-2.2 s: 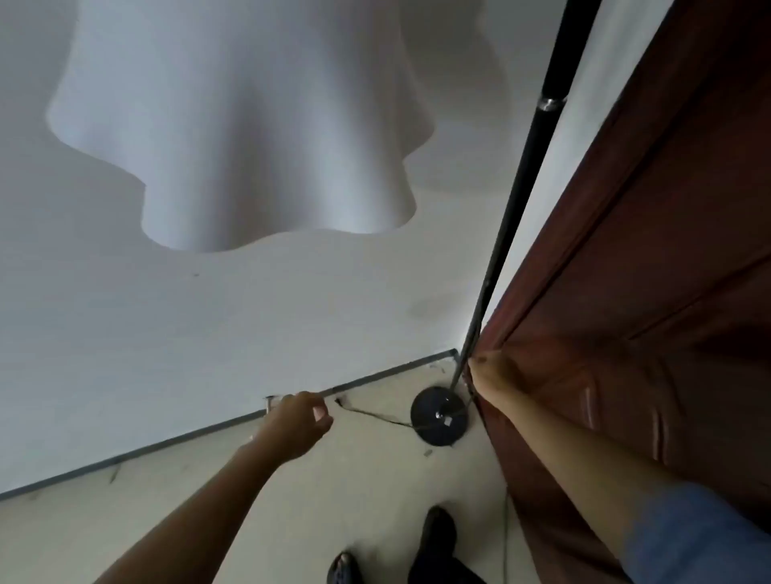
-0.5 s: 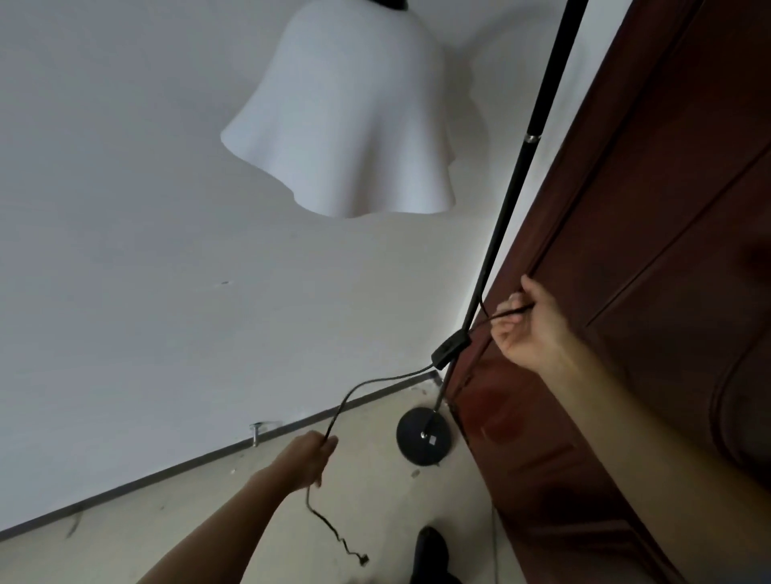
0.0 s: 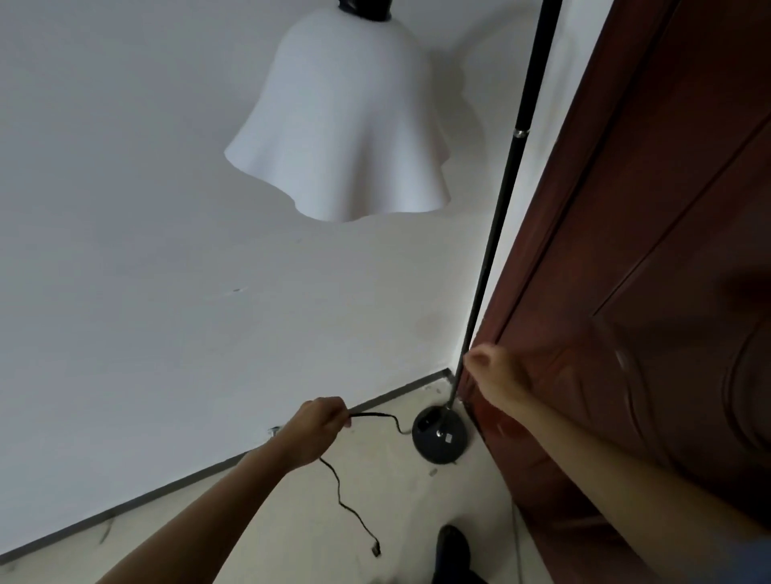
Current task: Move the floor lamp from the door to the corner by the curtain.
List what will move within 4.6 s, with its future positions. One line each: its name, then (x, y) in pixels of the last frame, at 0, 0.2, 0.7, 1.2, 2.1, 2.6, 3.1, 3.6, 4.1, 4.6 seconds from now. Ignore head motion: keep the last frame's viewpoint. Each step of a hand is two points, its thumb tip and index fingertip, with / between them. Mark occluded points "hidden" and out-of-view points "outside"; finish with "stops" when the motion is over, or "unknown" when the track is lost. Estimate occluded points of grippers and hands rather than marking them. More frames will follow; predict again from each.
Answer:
black floor lamp with white shade: (488, 263) (488, 263) (488, 263) (488, 263) (398, 253) (47, 402) outside hidden hidden hidden
black power cord with switch and plug: (383, 415) (372, 396) (372, 359) (378, 449) (413, 459) outside outside outside hidden hidden
left hand: (342, 413)/(346, 432) (337, 402)/(343, 421) (307, 389)/(297, 428) (321, 421)/(312, 443) (318, 450)/(296, 481) outside outside unknown
right hand: (465, 362)/(461, 363) (413, 405)/(397, 384) (416, 334)/(414, 356) (506, 396)/(496, 387) (387, 300)/(423, 313) (102, 462)/(154, 456) outside unknown

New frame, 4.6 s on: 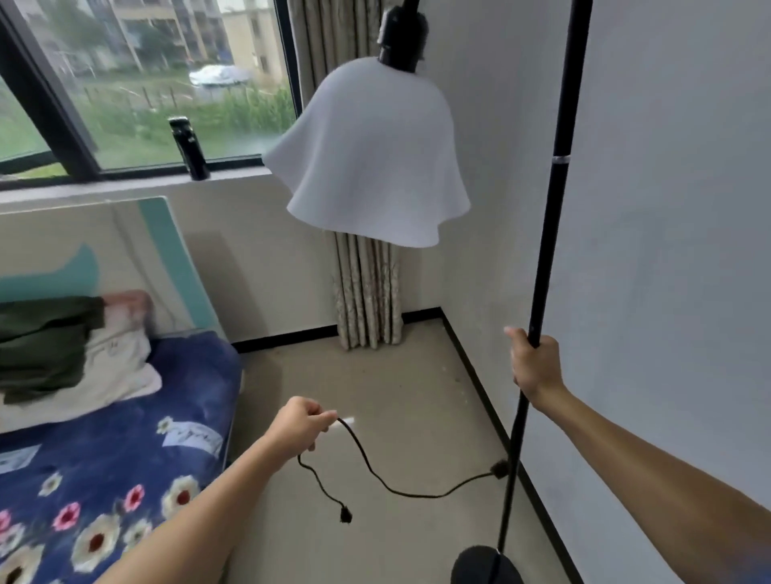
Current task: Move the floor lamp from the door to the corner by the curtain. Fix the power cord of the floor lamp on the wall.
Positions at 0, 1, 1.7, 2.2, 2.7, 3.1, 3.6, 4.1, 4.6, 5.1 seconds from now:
black floor lamp with white shade: (542, 283) (425, 172) (413, 165) (406, 182) stops
black power cord with switch and plug: (400, 494) (356, 243) (379, 222) (383, 231) (418, 272) (442, 300) (456, 308) (471, 298) (477, 292) (467, 285)
left hand: (335, 414)/(322, 433) (332, 232)/(325, 235) (360, 217)/(360, 220) (365, 228)/(363, 221) (392, 268)/(393, 263) (421, 311)/(423, 313) (437, 338)/(440, 339) (447, 339)/(450, 341) (459, 300)/(464, 291) (462, 283)/(462, 283)
right hand: (506, 328)/(526, 359) (403, 190)/(409, 198) (403, 177)/(410, 175) (412, 207)/(419, 209) (453, 286)/(451, 286) (456, 342)/(456, 344) (464, 344)/(462, 345) (470, 327)/(470, 326) (478, 329)/(472, 332) (478, 293)/(475, 296)

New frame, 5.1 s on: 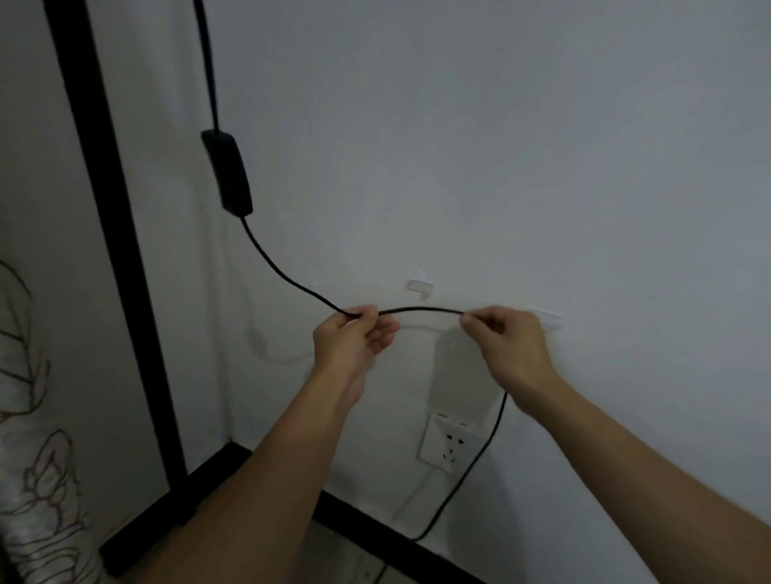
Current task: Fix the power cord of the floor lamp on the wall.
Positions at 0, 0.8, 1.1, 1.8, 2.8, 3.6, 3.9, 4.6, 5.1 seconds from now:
black power cord with switch and plug: (404, 309) (407, 292) (426, 290) (446, 297) (450, 297) (471, 298) stops
left hand: (378, 311)/(379, 310) (368, 309)/(369, 308) (384, 305)/(373, 301) (502, 330)/(504, 322) (514, 305)/(510, 313) (489, 369)/(483, 368) (558, 530)/(567, 527) (589, 536)/(600, 568) (592, 539)/(601, 566)
right hand: (462, 314)/(460, 328) (456, 352)/(451, 359) (532, 405)/(509, 419) (572, 351)/(568, 363) (578, 310)/(584, 318) (596, 418)/(592, 431) (595, 408)/(596, 411) (563, 399)/(566, 398) (575, 405)/(583, 418)

